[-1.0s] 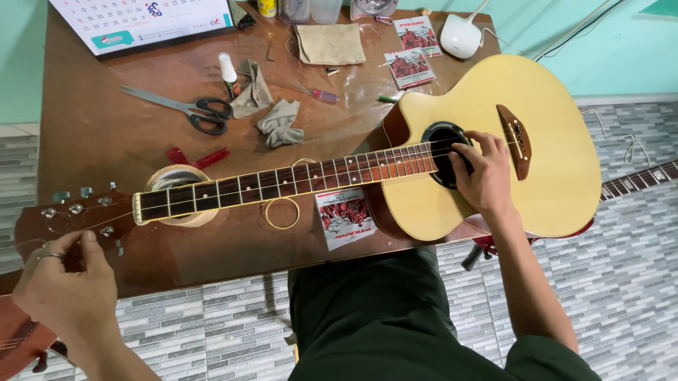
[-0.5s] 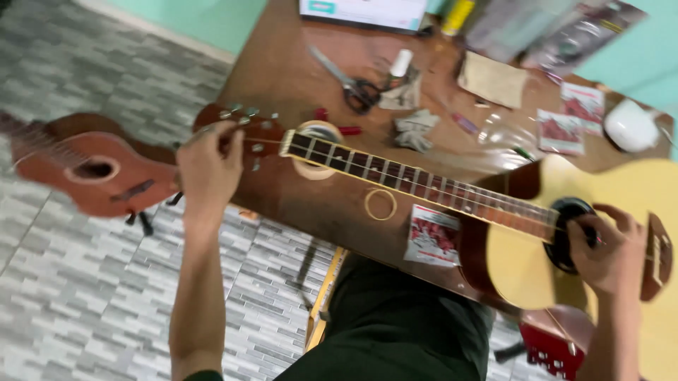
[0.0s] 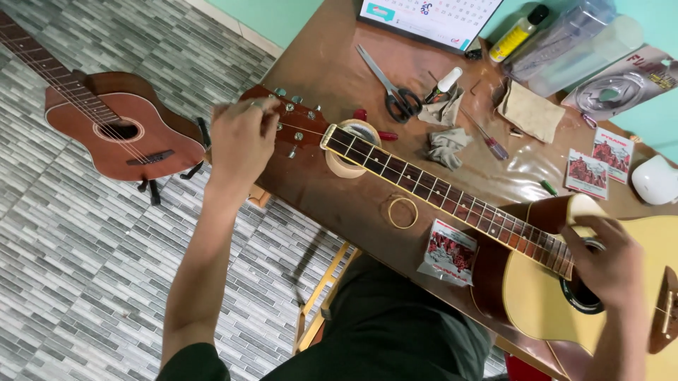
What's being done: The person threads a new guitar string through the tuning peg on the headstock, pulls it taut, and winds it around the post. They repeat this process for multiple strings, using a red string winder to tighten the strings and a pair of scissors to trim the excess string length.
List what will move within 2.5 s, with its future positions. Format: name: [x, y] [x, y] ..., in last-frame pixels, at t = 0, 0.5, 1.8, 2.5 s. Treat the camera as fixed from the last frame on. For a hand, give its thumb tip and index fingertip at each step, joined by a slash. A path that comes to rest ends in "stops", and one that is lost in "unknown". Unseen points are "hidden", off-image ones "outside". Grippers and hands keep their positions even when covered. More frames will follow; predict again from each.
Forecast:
thin metal guitar string: [429, 190] [367, 160] [398, 172] [394, 171]
left hand: [270, 114]/[279, 110] [294, 74]/[297, 67] [316, 99]/[318, 93] [315, 98]/[314, 91]
right hand: [561, 231]/[565, 229] [292, 91]/[293, 100] [333, 30]/[326, 29] [321, 92]/[317, 84]

